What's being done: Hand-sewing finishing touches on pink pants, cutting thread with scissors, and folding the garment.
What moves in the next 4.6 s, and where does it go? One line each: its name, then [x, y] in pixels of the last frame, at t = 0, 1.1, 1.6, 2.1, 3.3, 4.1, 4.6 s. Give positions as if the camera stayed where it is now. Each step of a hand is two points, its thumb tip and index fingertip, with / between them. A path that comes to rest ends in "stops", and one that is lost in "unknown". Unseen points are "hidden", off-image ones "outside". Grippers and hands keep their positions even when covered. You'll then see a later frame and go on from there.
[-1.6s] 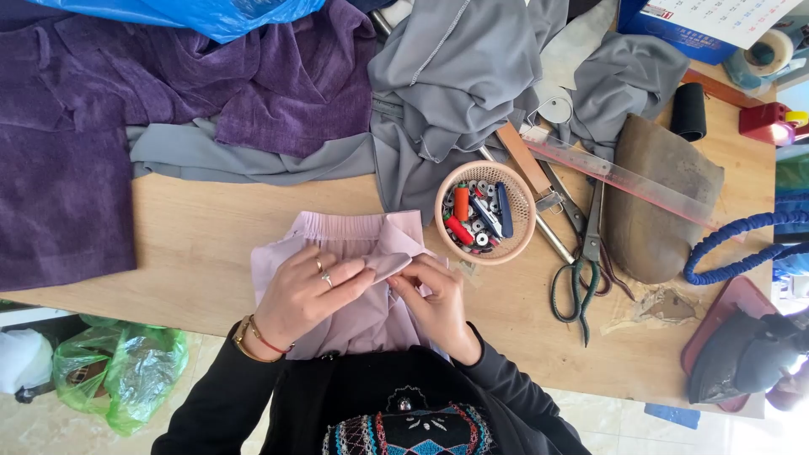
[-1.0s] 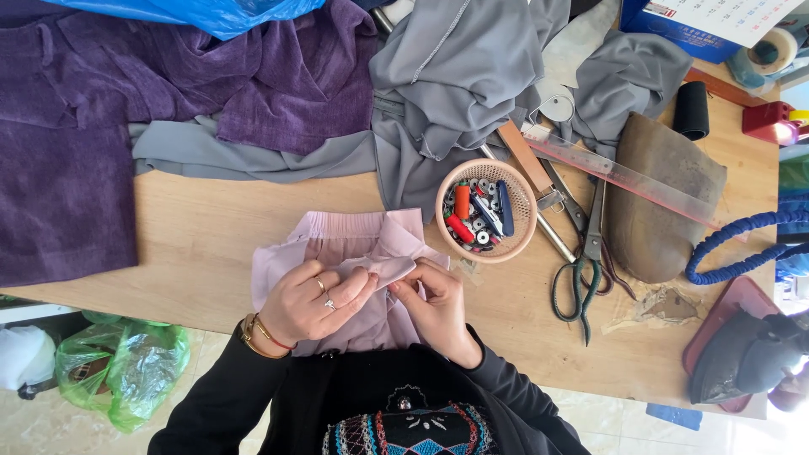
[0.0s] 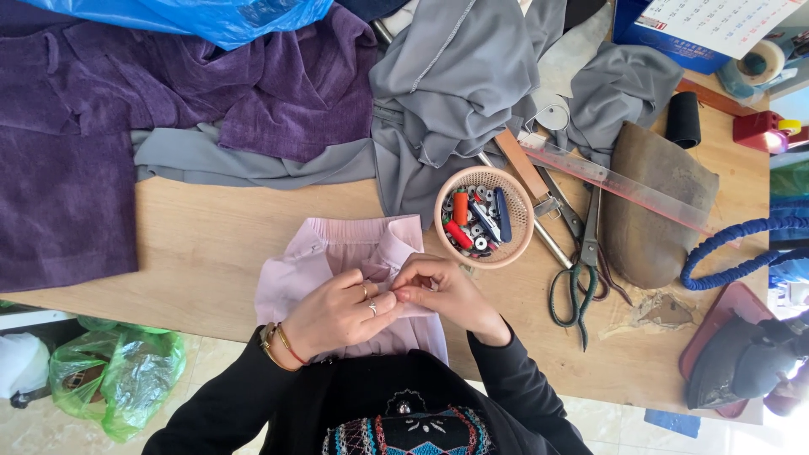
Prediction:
sewing needle with white thread: [394, 291] [464, 231] [449, 236] [490, 221] [404, 244] [392, 254] [380, 258]
left hand: [396, 300]/[387, 307] [379, 263]/[382, 245] [382, 264]/[386, 246] [370, 262]/[375, 242] [367, 241]/[376, 238] [365, 252]/[366, 237] [369, 248]/[368, 231]
right hand: [394, 295]/[396, 297] [476, 214]/[475, 213] [451, 223]/[472, 241] [498, 207]/[518, 233] [398, 252]/[411, 246] [401, 260]/[396, 256] [384, 264]/[381, 258]

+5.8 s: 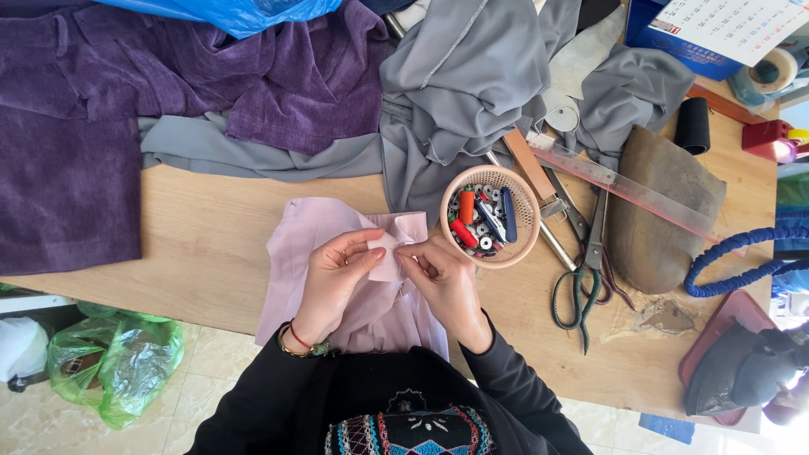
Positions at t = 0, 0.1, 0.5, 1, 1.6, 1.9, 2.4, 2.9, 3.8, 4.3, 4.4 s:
sewing needle with white thread: [393, 252] [393, 252] [394, 253] [398, 251] [398, 249] [399, 249] [399, 250] [399, 252] [405, 240] [408, 234] [391, 238]
right hand: [400, 255]/[397, 253] [400, 255]/[396, 254] [397, 254]/[396, 253] [399, 253]/[398, 252] [409, 253]/[400, 249] [408, 253]/[401, 249] [408, 253]/[401, 251] [406, 254]/[399, 252] [399, 254]/[392, 255] [418, 234]/[415, 228] [395, 240]/[393, 237]

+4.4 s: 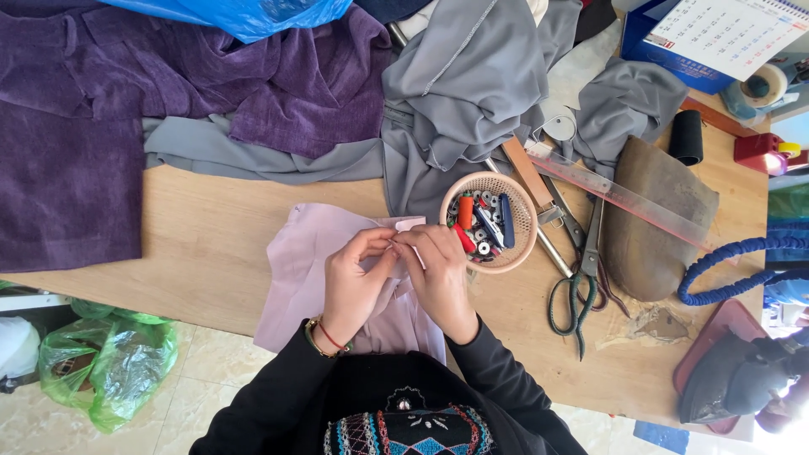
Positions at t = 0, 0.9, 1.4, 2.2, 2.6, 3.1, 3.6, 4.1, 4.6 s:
sewing needle with white thread: [392, 241] [375, 319] [403, 255] [406, 242] [418, 245] [429, 240] [430, 236] [427, 237] [430, 256]
left hand: [393, 249]/[393, 231] [372, 236]/[377, 224] [372, 239]/[376, 223] [382, 244]/[387, 230] [375, 242]/[380, 227] [372, 239]/[377, 223] [387, 245]/[384, 231] [393, 254]/[394, 252] [349, 231]/[351, 229]
right hand: [396, 244]/[394, 240] [380, 338]/[374, 334] [403, 256]/[406, 227] [412, 237]/[404, 244] [435, 240]/[427, 256] [445, 237]/[441, 250] [447, 230]/[438, 241] [445, 227]/[434, 239] [490, 239]/[479, 243]

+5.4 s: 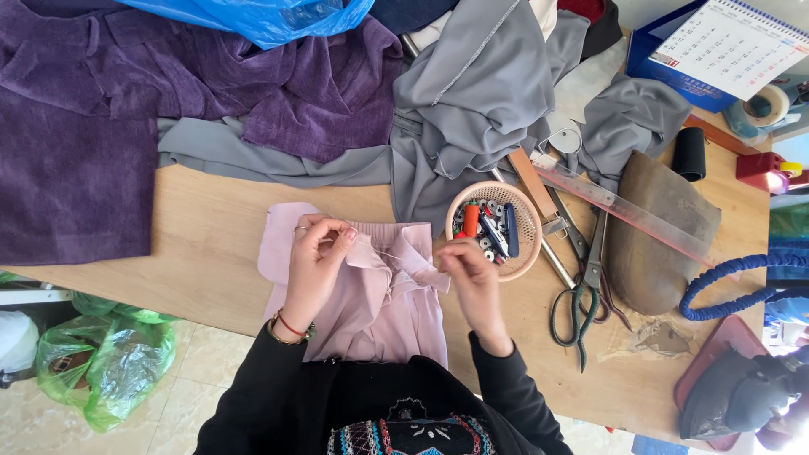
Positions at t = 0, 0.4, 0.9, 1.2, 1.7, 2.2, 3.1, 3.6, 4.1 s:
sewing needle with white thread: [427, 260] [370, 252] [368, 247] [374, 237] [440, 226] [511, 230] [616, 246] [497, 245] [393, 262]
left hand: [352, 231]/[350, 232] [354, 231]/[355, 235] [358, 234]/[356, 237] [372, 244]/[367, 244] [372, 256]/[368, 243] [376, 261]/[374, 248] [365, 249]/[363, 228] [353, 245]/[340, 233] [377, 256]/[363, 243]
right hand: [445, 254]/[437, 253] [373, 259]/[370, 235] [368, 260]/[367, 236] [376, 246]/[365, 231] [477, 208]/[467, 208] [577, 212]/[569, 207] [698, 236]/[692, 236] [527, 228]/[527, 216] [393, 274]/[389, 267]

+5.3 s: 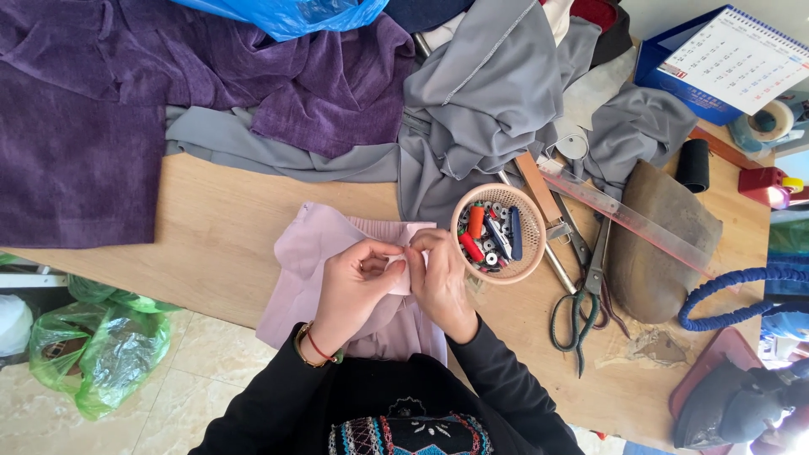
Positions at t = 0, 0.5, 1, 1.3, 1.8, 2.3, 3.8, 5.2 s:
sewing needle with white thread: hidden [410, 260] [397, 265] [395, 275] [475, 248] [629, 247] [404, 260] [404, 257]
left hand: [405, 264]/[402, 249] [390, 251]/[386, 239] [387, 250]/[390, 238] [394, 258]/[396, 250] [378, 246]/[376, 225] [376, 239]/[383, 229] [391, 253]/[391, 241] [403, 259]/[403, 256]
right hand: [410, 246]/[415, 252] [423, 260]/[424, 267] [408, 275]/[394, 265] [405, 279]/[390, 283] [493, 251]/[487, 245] [653, 243]/[656, 253] [402, 266]/[402, 261] [407, 266]/[417, 260]

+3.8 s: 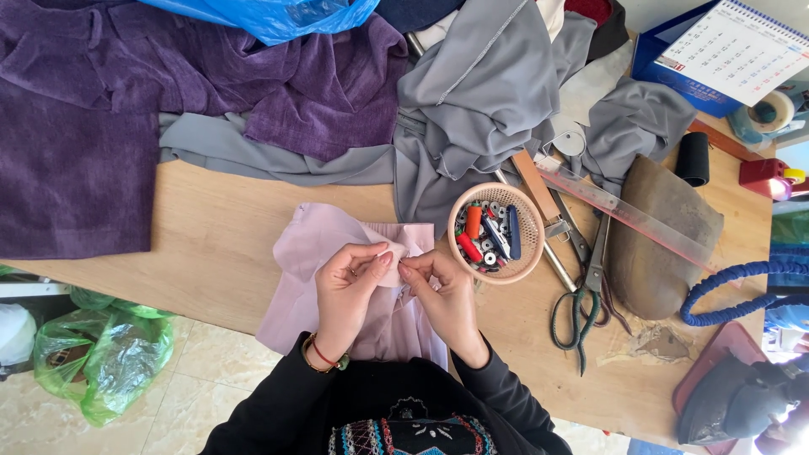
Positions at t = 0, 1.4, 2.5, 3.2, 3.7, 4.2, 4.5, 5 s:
sewing needle with white thread: [399, 262] [400, 259] [401, 254] [430, 264] [387, 314] [407, 277] [396, 257] [406, 257]
left hand: [387, 255]/[386, 242] [398, 261]/[398, 257] [397, 266]/[399, 268] [384, 256]/[384, 254] [377, 249]/[374, 246] [368, 246]/[367, 237] [371, 252]/[371, 244] [372, 251]/[371, 243]
right hand: [397, 268]/[398, 262] [403, 268]/[413, 261] [406, 237]/[400, 246] [459, 246]/[457, 250] [399, 313]/[393, 311] [415, 289]/[416, 287] [398, 269]/[406, 236] [408, 263]/[406, 253]

